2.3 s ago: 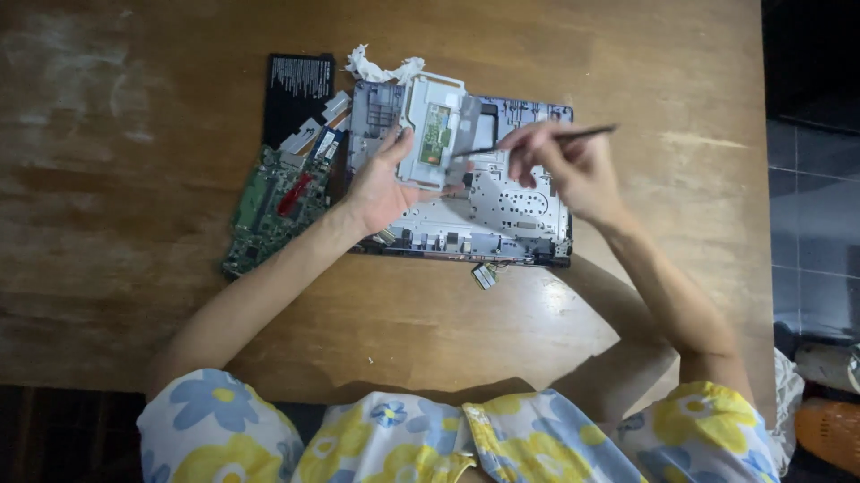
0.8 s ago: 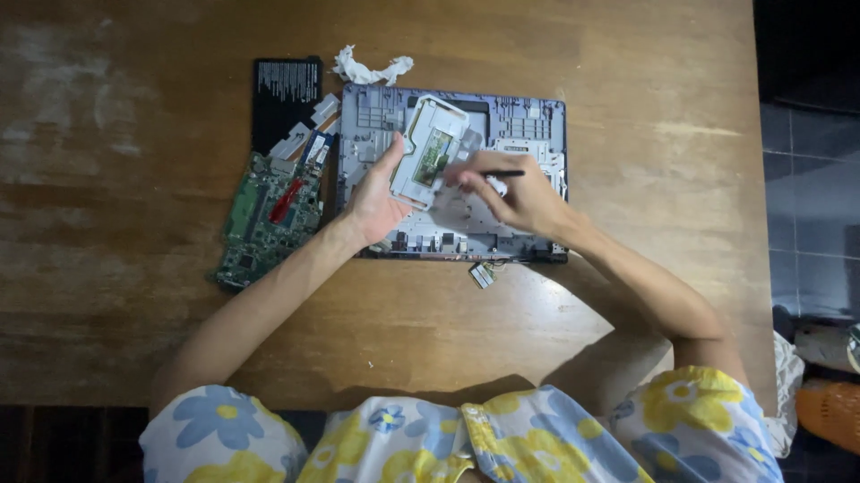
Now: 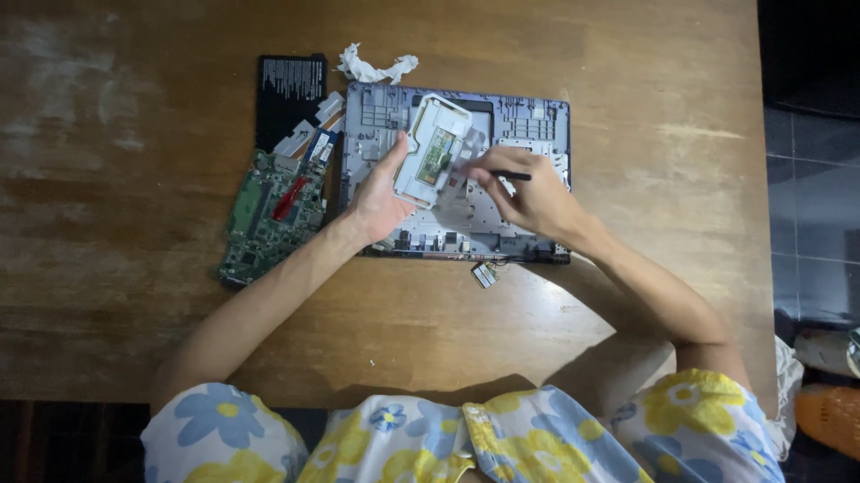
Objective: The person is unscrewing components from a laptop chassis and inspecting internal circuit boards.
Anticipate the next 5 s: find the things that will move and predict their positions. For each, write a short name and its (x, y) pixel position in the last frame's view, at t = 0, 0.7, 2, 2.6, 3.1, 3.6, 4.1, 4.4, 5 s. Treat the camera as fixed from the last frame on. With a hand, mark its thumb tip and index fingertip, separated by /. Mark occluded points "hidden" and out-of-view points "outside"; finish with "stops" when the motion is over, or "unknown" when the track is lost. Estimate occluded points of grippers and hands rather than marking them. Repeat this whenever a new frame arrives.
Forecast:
thin black brush: (489, 172) (493, 162) (461, 180) (475, 161) (482, 164) (489, 162) (476, 188) (483, 180) (487, 165)
right hand: (469, 173)/(464, 180) (467, 161)/(462, 168) (448, 184)/(457, 190) (457, 162)/(460, 169) (454, 166)/(455, 179) (468, 158)/(465, 161) (452, 193)/(451, 193) (461, 180)/(461, 183) (471, 163)/(466, 164)

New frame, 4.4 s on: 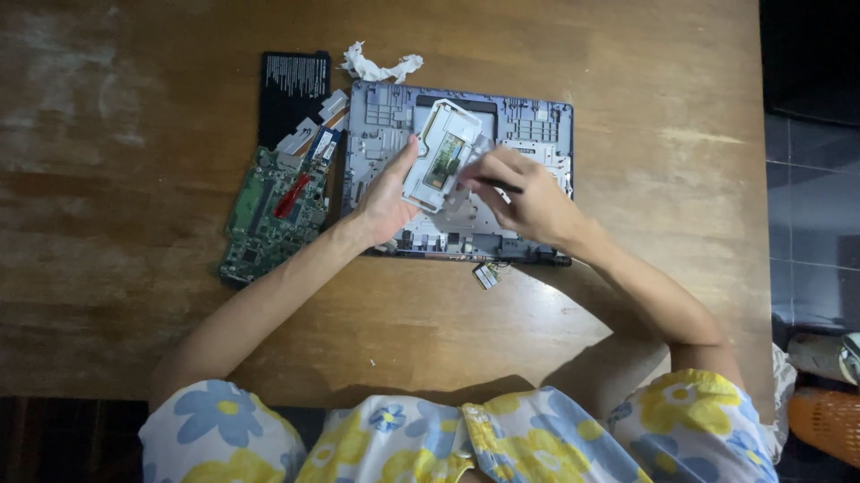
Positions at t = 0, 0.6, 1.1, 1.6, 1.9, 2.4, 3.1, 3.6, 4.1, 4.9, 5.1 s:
thin black brush: (486, 181) (491, 166) (490, 181) (503, 168) (499, 171) (494, 171) (482, 178) (494, 162) (494, 164) (486, 175) (492, 168)
right hand: (464, 180)/(465, 184) (474, 164)/(470, 165) (461, 186)/(458, 191) (475, 169)/(471, 175) (472, 172)/(466, 175) (462, 180)/(455, 181) (464, 182)/(459, 185) (478, 159)/(472, 160) (479, 165)/(474, 169) (468, 176)/(468, 180) (475, 171)/(473, 175)

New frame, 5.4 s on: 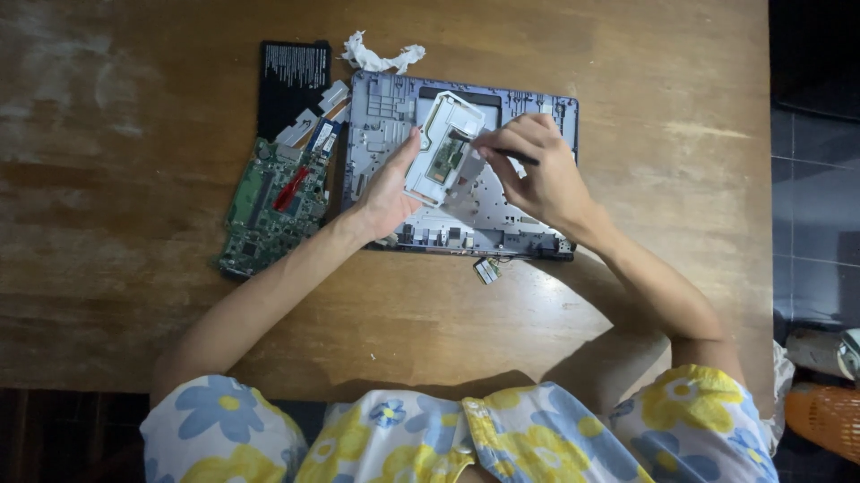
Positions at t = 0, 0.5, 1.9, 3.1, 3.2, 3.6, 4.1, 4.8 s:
thin black brush: (497, 150) (500, 141) (506, 133) (501, 132) (497, 132) (502, 136) (495, 142) (498, 135)
left hand: (430, 107)/(431, 118) (430, 107)/(433, 116) (437, 104)/(436, 116) (418, 134)/(433, 125) (420, 130)/(450, 128) (419, 135)/(439, 128) (432, 117)/(433, 124) (420, 129)/(443, 127)
right hand: (481, 148)/(476, 149) (480, 135)/(477, 139) (489, 130)/(488, 136) (481, 127)/(479, 129) (486, 124)/(490, 136) (478, 129)/(474, 127) (466, 140)/(462, 142) (471, 123)/(463, 117)

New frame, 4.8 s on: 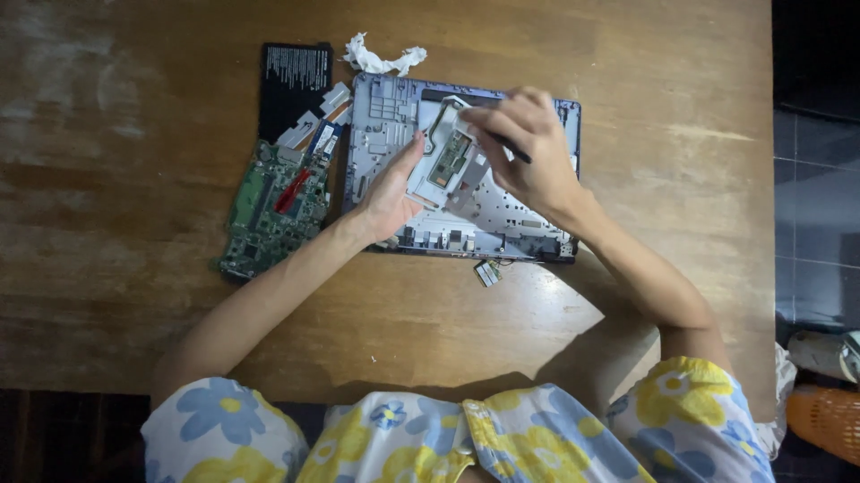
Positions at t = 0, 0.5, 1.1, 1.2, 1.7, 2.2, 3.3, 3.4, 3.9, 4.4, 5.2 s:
thin black brush: (499, 138) (507, 129) (485, 154) (495, 143) (481, 164) (492, 151) (467, 187) (460, 201) (469, 181) (465, 188) (471, 180)
left hand: (420, 132)/(443, 130) (419, 136)/(429, 128) (426, 123)/(436, 128) (429, 120)/(434, 128) (426, 122)/(435, 130) (438, 109)/(441, 119) (410, 135)/(435, 138) (422, 127)/(430, 135) (425, 122)/(431, 140) (415, 127)/(424, 138) (410, 130)/(444, 143)
right hand: (471, 127)/(463, 120) (490, 116)/(492, 125) (456, 155)/(455, 160) (472, 138)/(469, 140) (461, 167)/(460, 170) (470, 149)/(467, 151) (446, 192)/(443, 199) (438, 207)/(435, 213) (445, 187)/(440, 189) (446, 199)/(447, 203) (448, 191)/(451, 193)

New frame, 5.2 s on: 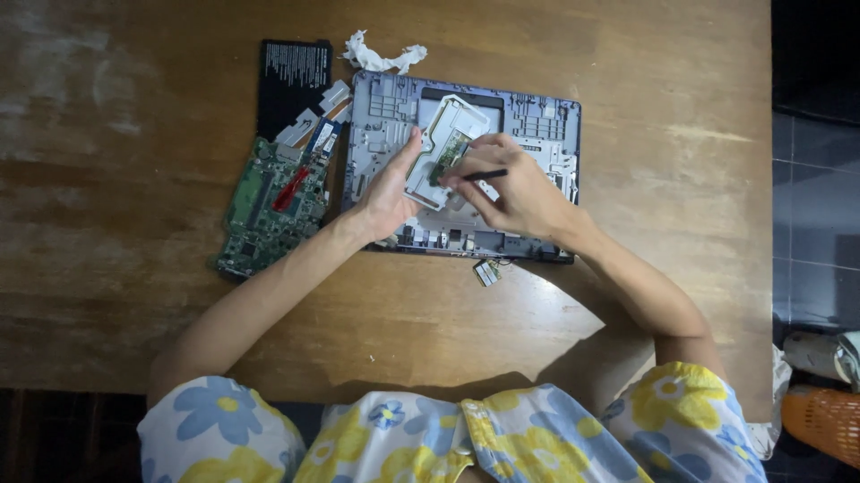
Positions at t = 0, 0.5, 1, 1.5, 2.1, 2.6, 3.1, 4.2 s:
thin black brush: (472, 177) (468, 188) (470, 190) (470, 193) (472, 186) (506, 153) (484, 175) (488, 170)
left hand: (409, 126)/(444, 139) (413, 127)/(423, 139) (421, 121)/(433, 133) (419, 116)/(424, 132) (411, 128)/(440, 133) (424, 107)/(431, 122) (420, 114)/(433, 121) (422, 120)/(425, 130)
right hand: (448, 187)/(450, 190) (449, 198)/(453, 202) (451, 198)/(464, 205) (449, 205)/(457, 214) (455, 198)/(461, 202) (490, 150)/(491, 153) (460, 185)/(461, 188) (467, 177)/(465, 177)

